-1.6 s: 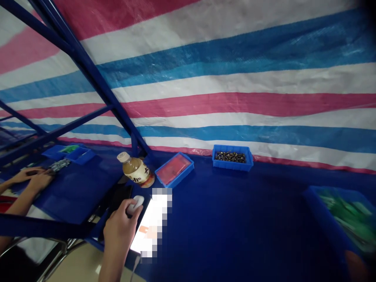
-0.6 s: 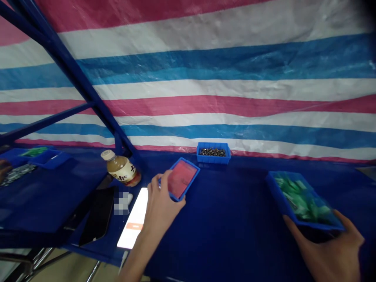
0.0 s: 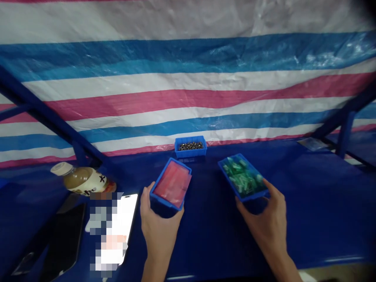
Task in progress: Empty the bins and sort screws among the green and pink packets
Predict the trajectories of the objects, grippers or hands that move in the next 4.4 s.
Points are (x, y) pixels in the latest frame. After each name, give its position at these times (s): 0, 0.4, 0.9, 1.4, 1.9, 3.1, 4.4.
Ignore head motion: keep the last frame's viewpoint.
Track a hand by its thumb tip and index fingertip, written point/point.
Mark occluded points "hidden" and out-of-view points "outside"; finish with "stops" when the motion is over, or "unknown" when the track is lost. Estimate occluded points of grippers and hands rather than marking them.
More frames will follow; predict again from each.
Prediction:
small blue plastic bin: (172, 186) (182, 175) (159, 168) (138, 163) (138, 166) (138, 172) (138, 172)
large blue plastic bin: (243, 178) (215, 176) (222, 170) (233, 167) (263, 162) (273, 167) (273, 167)
bunch of pink packets: (172, 184) (196, 188) (184, 183) (183, 185) (183, 185) (175, 188) (181, 176)
bunch of green packets: (243, 177) (208, 183) (209, 182) (218, 186) (221, 187) (215, 186) (206, 186)
left hand: (177, 199)/(152, 183) (178, 203)/(193, 186) (156, 195)/(169, 179) (145, 181)/(127, 159) (146, 173)/(131, 167) (186, 200)/(184, 182) (176, 179)/(177, 181)
right hand: (241, 197)/(266, 178) (226, 203)/(205, 198) (235, 195)/(215, 197) (246, 192)/(230, 196) (261, 184)/(302, 162) (203, 190)/(198, 169) (198, 201)/(193, 183)

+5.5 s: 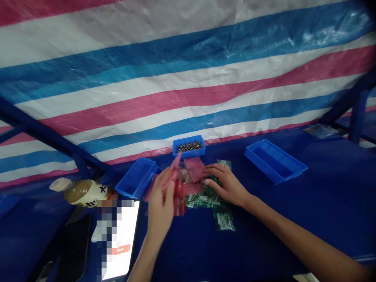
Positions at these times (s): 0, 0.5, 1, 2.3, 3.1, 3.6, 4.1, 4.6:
bunch of pink packets: (177, 180) (181, 183) (169, 179) (181, 176) (166, 193) (161, 195) (161, 195) (170, 197)
bunch of green packets: (210, 193) (214, 193) (209, 193) (198, 182) (197, 180) (199, 180) (203, 173) (202, 176)
left hand: (174, 184)/(176, 174) (189, 201)/(179, 177) (155, 186)/(156, 178) (178, 177)/(185, 165) (162, 183)/(157, 170) (203, 196)/(197, 170) (200, 182)/(195, 178) (163, 189)/(163, 181)
right hand: (207, 181)/(202, 173) (236, 161)/(233, 148) (219, 173)/(215, 164) (210, 175)/(202, 169) (221, 168)/(222, 153) (203, 200)/(200, 177) (206, 180)/(201, 172) (207, 185)/(201, 173)

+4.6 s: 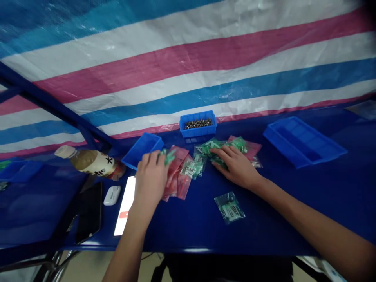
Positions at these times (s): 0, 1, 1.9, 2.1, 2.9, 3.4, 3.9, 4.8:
bunch of pink packets: (175, 172) (199, 147) (210, 165) (213, 169) (191, 180) (172, 176) (166, 177) (172, 187)
bunch of green packets: (210, 154) (226, 155) (223, 146) (221, 149) (209, 149) (205, 149) (203, 148) (218, 167)
left hand: (168, 164)/(168, 157) (183, 154)/(194, 138) unknown
right hand: (215, 163)/(210, 151) (216, 171)/(211, 156) (234, 147)/(227, 140) (245, 138)/(239, 133) (214, 173)/(205, 158) (214, 173)/(208, 160) (214, 172)/(210, 168) (194, 133)/(194, 104)

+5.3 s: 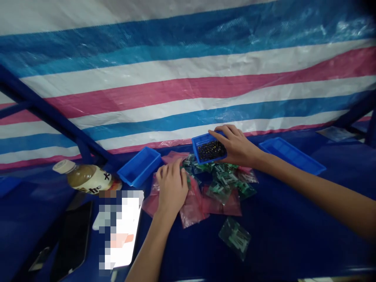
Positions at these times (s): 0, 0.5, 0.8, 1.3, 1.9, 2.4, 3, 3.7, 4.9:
blue plastic screw bin: (210, 148) (213, 149) (208, 151) (207, 153) (212, 152) (210, 143) (204, 141) stops
heap of small metal screws: (210, 150) (209, 151) (203, 165) (205, 178) (206, 180) (206, 180) (209, 179) (203, 181) (202, 184)
left hand: (183, 170)/(183, 160) (182, 174)/(189, 163) (187, 174)/(189, 168) (195, 178)/(193, 175) (194, 177)/(192, 175) (193, 177)/(193, 173) (210, 188)/(210, 174) (192, 179)/(197, 167) (179, 174)/(187, 166)
right hand: (213, 160)/(207, 131) (220, 157)/(203, 142) (217, 157)/(197, 151) (217, 165)/(201, 165) (221, 168)/(206, 164) (212, 152)/(203, 133) (203, 150)/(202, 132) (204, 193)/(195, 174) (191, 171)/(196, 169)

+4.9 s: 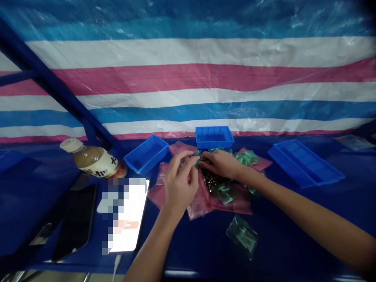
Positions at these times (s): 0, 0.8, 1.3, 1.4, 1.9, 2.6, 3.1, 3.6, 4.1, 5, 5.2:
heap of small metal screws: (210, 177) (212, 174) (216, 179) (213, 176) (214, 174) (214, 174) (214, 174) (216, 175) (213, 175) (223, 172) (223, 172)
left hand: (191, 164)/(200, 157) (185, 157)/(183, 161) (174, 159)/(172, 161) (176, 158)/(174, 160) (181, 160)/(176, 154) (187, 162)/(179, 150) (191, 167)/(190, 154) (210, 183)/(197, 161) (202, 174)/(197, 161) stops
right hand: (199, 163)/(204, 162) (188, 157)/(189, 156) (187, 165)/(185, 165) (195, 164)/(192, 162) (230, 165)/(224, 162) (233, 169)/(225, 166) (235, 167)/(227, 163) (219, 183)/(213, 167) (211, 178)/(211, 167) (208, 152)/(209, 152) (208, 152)/(205, 150)

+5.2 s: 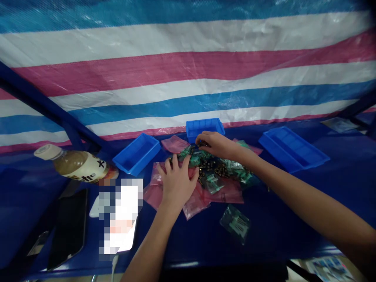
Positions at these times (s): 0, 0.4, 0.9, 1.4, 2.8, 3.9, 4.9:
bunch of pink packets: (184, 193) (184, 193) (187, 191) (182, 182) (179, 185) (166, 176) (166, 176)
bunch of green packets: (220, 164) (220, 164) (220, 164) (220, 164) (220, 164) (219, 156) (223, 163)
left hand: (196, 168)/(188, 156) (195, 169)/(189, 156) (192, 168)/(191, 158) (174, 160)/(177, 150) (177, 159)/(163, 155) (218, 181)/(214, 170) (205, 168)/(200, 182)
right hand: (200, 147)/(197, 145) (217, 153)/(211, 149) (220, 157)/(214, 152) (226, 160)/(218, 158) (222, 168)/(217, 167) (223, 171)/(218, 171) (221, 172)/(232, 183)

